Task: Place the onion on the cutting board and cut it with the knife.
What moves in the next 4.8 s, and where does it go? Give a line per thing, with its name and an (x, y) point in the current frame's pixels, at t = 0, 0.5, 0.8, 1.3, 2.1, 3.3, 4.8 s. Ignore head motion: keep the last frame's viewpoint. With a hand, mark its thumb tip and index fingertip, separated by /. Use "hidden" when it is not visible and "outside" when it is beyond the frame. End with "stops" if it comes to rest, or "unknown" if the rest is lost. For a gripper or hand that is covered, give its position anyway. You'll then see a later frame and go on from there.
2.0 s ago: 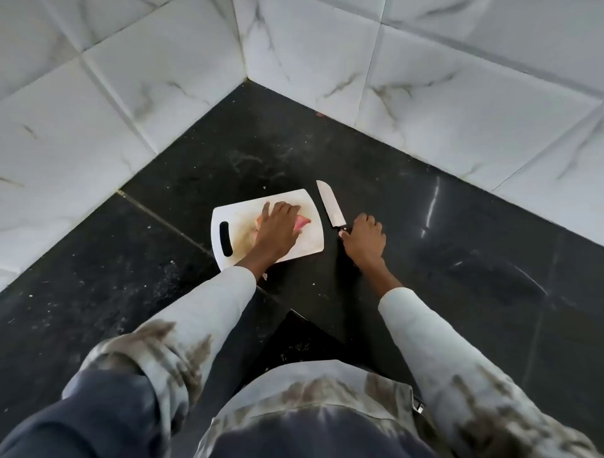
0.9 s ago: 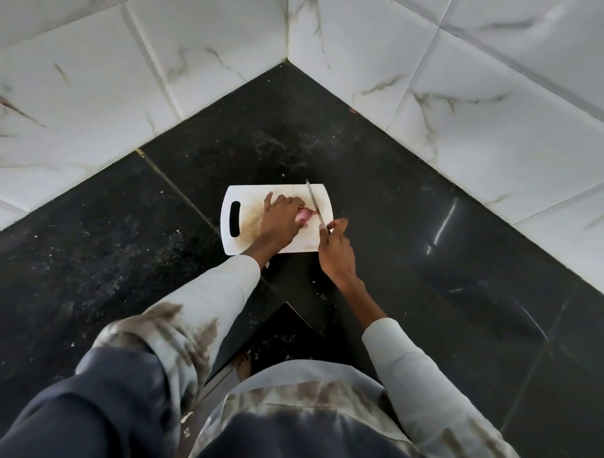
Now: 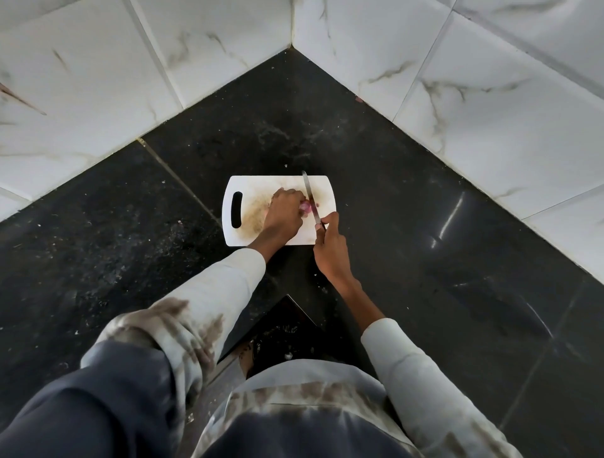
kitchen knife with black handle: (313, 207) (311, 203) (311, 199) (314, 214) (332, 199) (334, 201) (318, 200)
left hand: (296, 211)/(302, 210) (289, 213)/(299, 208) (290, 215)/(300, 203) (294, 213)/(299, 201) (312, 204)/(298, 204) (312, 217)/(311, 204) (305, 208)/(307, 201)
right hand: (319, 230)/(322, 222) (316, 224)/(319, 216) (314, 222)/(318, 214) (320, 238)/(321, 232) (309, 221)/(329, 213) (321, 215)/(333, 214) (325, 222)/(324, 216)

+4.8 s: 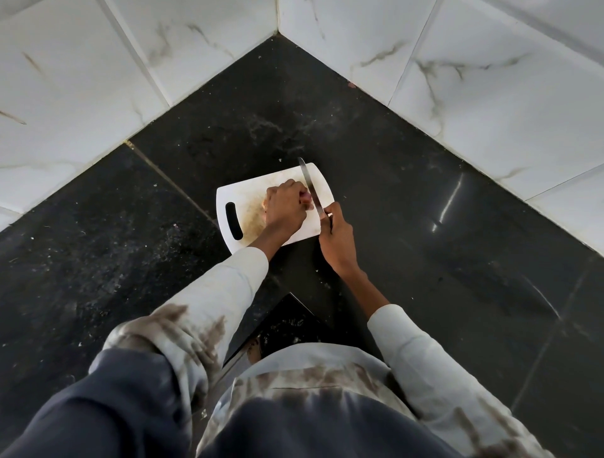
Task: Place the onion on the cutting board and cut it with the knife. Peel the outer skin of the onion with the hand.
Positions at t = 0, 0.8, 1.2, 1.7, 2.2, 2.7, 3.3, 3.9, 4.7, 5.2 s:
kitchen knife with black handle: (314, 195) (314, 194) (315, 196) (315, 200) (312, 197) (328, 193) (346, 201) stops
small pink onion: (305, 199) (306, 200) (308, 201) (306, 201) (307, 201) (307, 200) (308, 197) (292, 186) (280, 186) (275, 189)
left hand: (302, 203)/(304, 196) (299, 209)/(303, 200) (299, 210)/(304, 201) (299, 205)/(302, 201) (296, 208)/(303, 201) (297, 209)/(303, 201) (303, 206)/(309, 202) (294, 186)/(293, 185) (275, 179)/(278, 180) (275, 183)/(276, 184)
right hand: (324, 216)/(322, 211) (322, 219)/(322, 212) (322, 219)/(322, 215) (325, 219)/(324, 217) (317, 219)/(320, 213) (329, 213)/(334, 211) (341, 223)/(353, 211) (289, 200)/(296, 179) (279, 193)/(293, 183) (286, 193)/(291, 195)

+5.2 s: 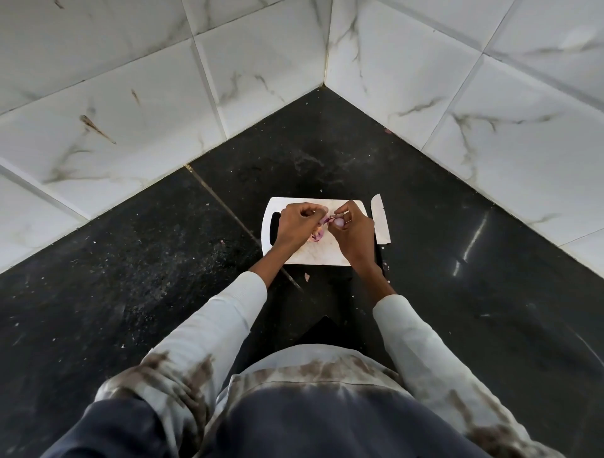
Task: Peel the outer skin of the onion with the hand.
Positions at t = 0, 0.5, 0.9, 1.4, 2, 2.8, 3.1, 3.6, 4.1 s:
kitchen knife with black handle: (382, 235) (382, 235) (382, 235) (382, 235) (382, 235) (382, 235) (382, 236) (386, 227) (333, 227)
small pink onion: (320, 215) (304, 209) (302, 208) (282, 204) (286, 216) stops
left hand: (322, 209)/(322, 210) (311, 207)/(307, 207) (307, 204)/(306, 206) (287, 200)/(291, 205) (287, 224)/(288, 210) (321, 237)/(310, 216) (321, 239)/(305, 219) (320, 242)/(319, 221) (322, 234)/(319, 220)
right hand: (331, 219)/(336, 221) (326, 224)/(329, 225) (324, 223)/(325, 221) (330, 226)/(332, 221) (348, 232)/(350, 225) (375, 238)/(385, 226) (370, 255)/(393, 253) (383, 244)/(384, 248) (339, 247)/(341, 242)

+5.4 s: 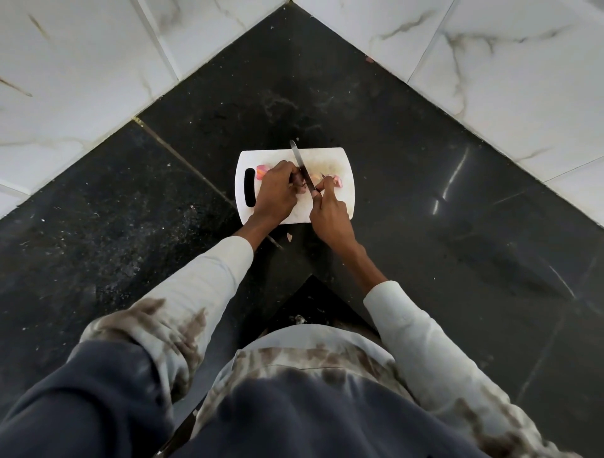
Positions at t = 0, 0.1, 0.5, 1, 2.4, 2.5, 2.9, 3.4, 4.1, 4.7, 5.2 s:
kitchen knife with black handle: (307, 177) (306, 175) (299, 167) (312, 167) (308, 163) (307, 162) (308, 163) (308, 168) (314, 183) (334, 168) (326, 163)
left hand: (292, 188)/(297, 186) (291, 189)/(297, 186) (289, 188)/(293, 185) (298, 187)/(305, 180) (292, 186)/(295, 177) (292, 185)/(295, 177) (293, 186)/(297, 178) (293, 185)/(299, 177) (287, 189)/(295, 176) (314, 185)/(302, 165) (303, 187)/(298, 172)
right hand: (316, 194)/(321, 180) (315, 193)/(321, 178) (308, 188)/(311, 177) (324, 191)/(325, 185) (315, 189)/(318, 177) (317, 188)/(318, 177) (315, 191)/(319, 179) (317, 198)/(321, 186) (324, 201)/(323, 201) (314, 179)/(330, 173) (326, 176)/(332, 170)

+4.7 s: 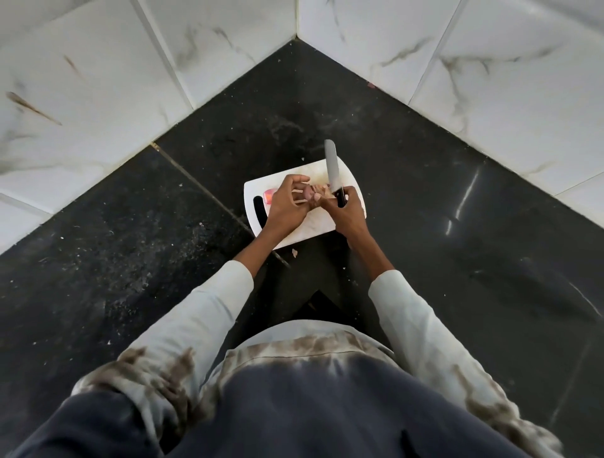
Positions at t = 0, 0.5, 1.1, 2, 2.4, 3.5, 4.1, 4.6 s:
kitchen knife with black handle: (335, 181) (329, 178) (340, 172) (338, 166) (329, 165) (315, 185) (312, 194) (313, 194)
left hand: (318, 201)/(306, 182) (307, 203)/(302, 189) (302, 193)/(312, 196) (305, 183)/(309, 189) (313, 190)/(309, 181) (309, 201)/(302, 191) (307, 202)/(302, 196) (306, 201)/(304, 197)
right hand: (318, 194)/(334, 189) (330, 192)/(336, 187) (327, 192)/(341, 185) (321, 187)/(336, 178) (321, 185)/(330, 181) (325, 203)/(322, 204) (324, 213)/(322, 212) (325, 212)/(323, 207)

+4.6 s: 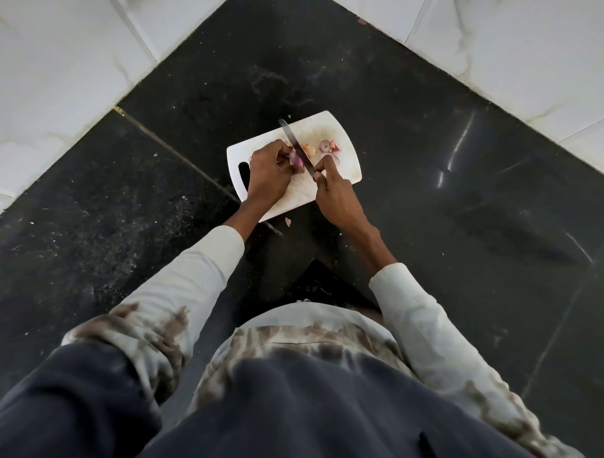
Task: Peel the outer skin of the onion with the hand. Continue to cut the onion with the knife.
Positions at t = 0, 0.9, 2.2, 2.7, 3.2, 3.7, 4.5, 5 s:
kitchen knife with black handle: (303, 157) (298, 150) (298, 165) (343, 131) (361, 133) (362, 145) stops
left hand: (296, 165)/(293, 160) (289, 166)/(292, 162) (284, 174)/(287, 166) (284, 174)/(285, 159) (287, 174)/(285, 156) (289, 172)/(285, 153) (287, 176)/(285, 162) (299, 164)/(290, 146)
right hand: (318, 177)/(315, 170) (312, 173)/(311, 160) (311, 192)/(313, 178) (348, 153)/(351, 147) (365, 153)/(367, 149) (369, 160)/(376, 147) (331, 190)/(345, 164) (291, 150)/(297, 146)

